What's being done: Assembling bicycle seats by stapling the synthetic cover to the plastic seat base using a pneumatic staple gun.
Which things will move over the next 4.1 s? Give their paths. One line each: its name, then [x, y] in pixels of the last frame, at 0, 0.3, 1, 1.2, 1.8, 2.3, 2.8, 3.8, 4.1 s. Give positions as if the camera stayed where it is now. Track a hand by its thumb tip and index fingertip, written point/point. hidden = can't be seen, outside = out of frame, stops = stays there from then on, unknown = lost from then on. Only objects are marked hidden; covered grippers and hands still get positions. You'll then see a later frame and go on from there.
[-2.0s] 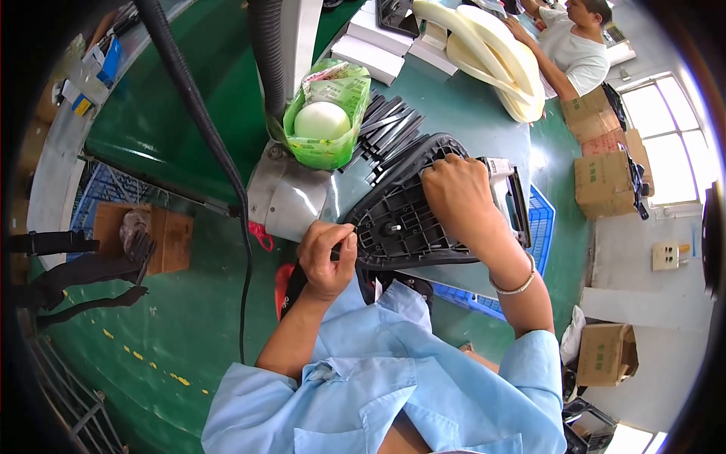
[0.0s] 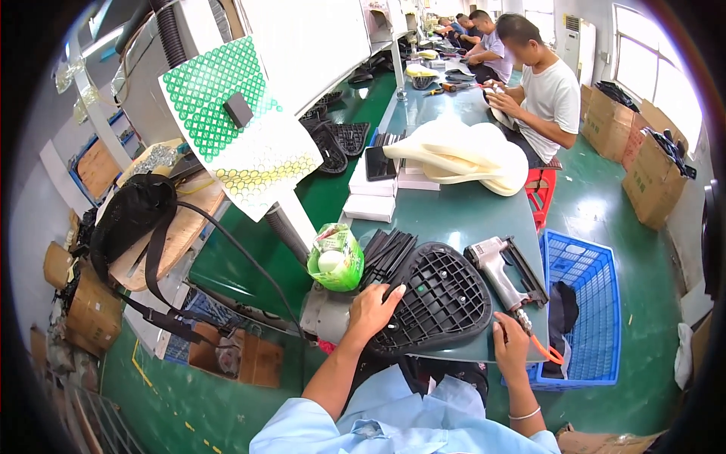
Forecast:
black plastic bicycle seat base: [431, 301] [407, 307] [251, 281] [262, 251] [307, 203] stops
left hand: [400, 288]/[387, 287] [365, 306]/[366, 301] [232, 290]/[237, 296] [248, 248]/[255, 262] [282, 247]/[285, 243] [349, 329]/[350, 328] [351, 392]/[407, 323] [373, 269]/[396, 190] [388, 260]/[454, 176]
right hand: [499, 325]/[499, 315] [496, 326]/[496, 317] [495, 325]/[494, 322] [496, 326]/[494, 323] [494, 330]/[493, 327] [451, 310]/[450, 306] [385, 317]/[382, 313] [382, 321]/[381, 317] [382, 324]/[382, 320]

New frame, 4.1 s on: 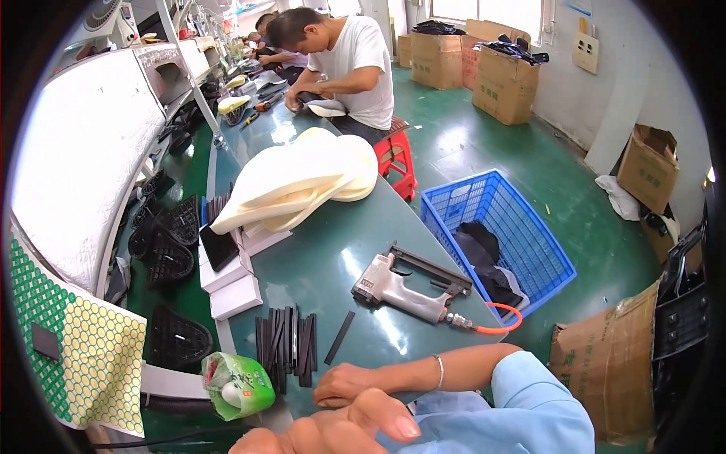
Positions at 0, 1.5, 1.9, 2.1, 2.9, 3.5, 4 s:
left hand: outside outside/[131, 359] outside/[152, 366] outside/[144, 372] outside/[151, 335] outside/[136, 370] outside/[166, 433]

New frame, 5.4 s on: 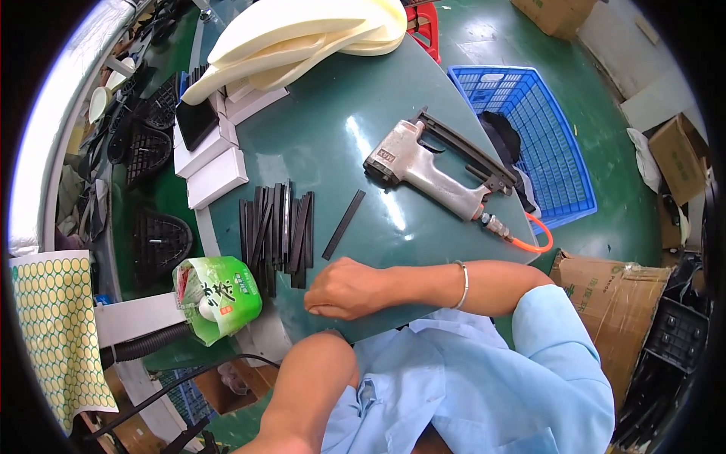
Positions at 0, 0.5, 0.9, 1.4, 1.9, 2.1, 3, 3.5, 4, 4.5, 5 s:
black staple strip: [344, 225] [344, 225] [337, 236] [318, 227] [314, 229] [317, 231] [327, 234] [321, 240] [331, 239] [336, 247] [336, 247]
black staple strip: hidden hidden hidden hidden hidden hidden [313, 229] [309, 231] [320, 239] stops
right hand: [318, 312]/[316, 307] [336, 228]/[328, 216] [349, 240]/[344, 231] [331, 234]/[329, 225] [335, 228]/[330, 221] [336, 232]/[332, 223] [339, 238]/[338, 225] [331, 234]/[312, 229] [337, 221]/[320, 214] [342, 226]/[336, 219] [345, 222]/[336, 220]

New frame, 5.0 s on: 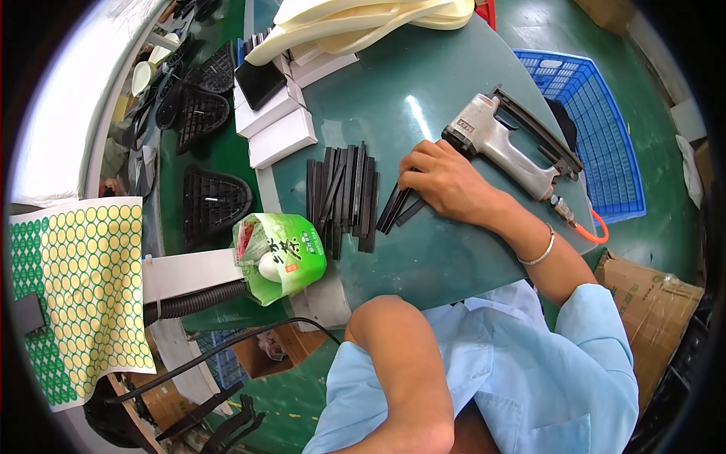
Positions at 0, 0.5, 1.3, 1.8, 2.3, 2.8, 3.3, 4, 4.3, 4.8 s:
black staple strip: [412, 211] [412, 211] [412, 211] [405, 213] [409, 224] [416, 229] stops
black staple strip: [389, 205] [390, 204] [390, 202] [387, 192] [390, 197] [382, 204] [394, 220] stops
black staple strip: [396, 211] [396, 214] [395, 213] [395, 213] [401, 217] [407, 230] stops
black staple strip: hidden hidden hidden hidden hidden hidden hidden [370, 188] [380, 199] [386, 198]
right hand: [419, 189]/[411, 186] [423, 200]/[414, 199] [414, 200]/[412, 196] [415, 198]/[403, 189] [410, 215]/[406, 194] [408, 223]/[399, 201] [401, 228]/[385, 208] [384, 215]/[370, 200] [392, 205]/[381, 196] [402, 203]/[390, 198]

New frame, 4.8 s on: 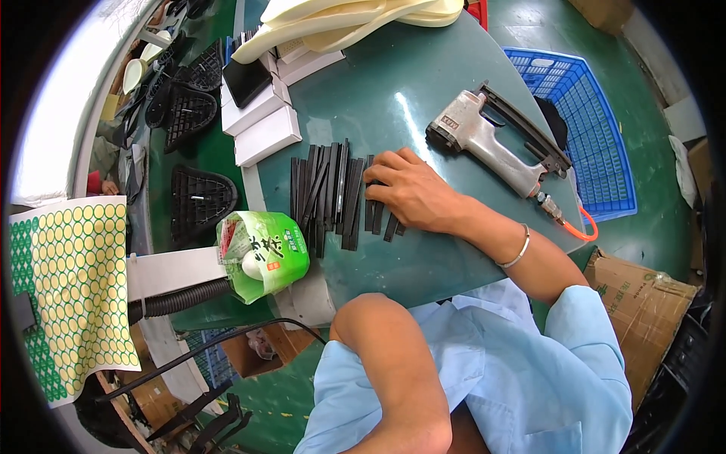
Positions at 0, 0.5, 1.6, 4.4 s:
black staple strip: [402, 228] [402, 228] [386, 211] [395, 204]
black staple strip: [378, 215] [378, 215] [376, 197] [376, 181]
black staple strip: [391, 227] [396, 211] [382, 211] [389, 198]
right hand: [386, 201]/[374, 196] [404, 185]/[400, 182] [405, 199]/[396, 196] [400, 194]/[389, 155]

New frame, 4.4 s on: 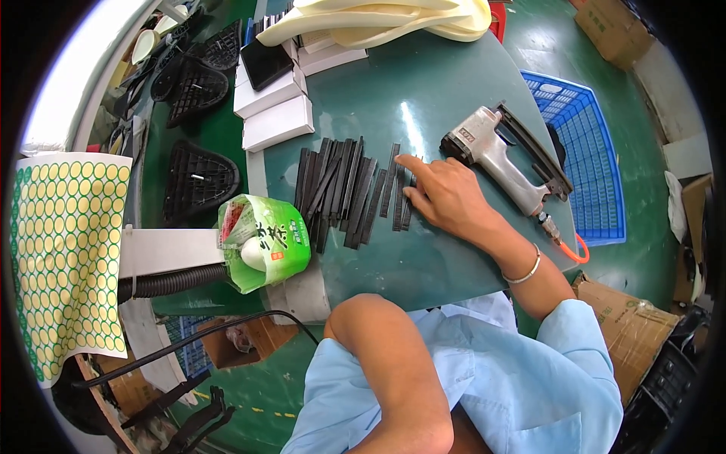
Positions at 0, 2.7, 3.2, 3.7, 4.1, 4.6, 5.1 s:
right hand: [409, 197]/[404, 158] [400, 237]/[388, 159] unknown

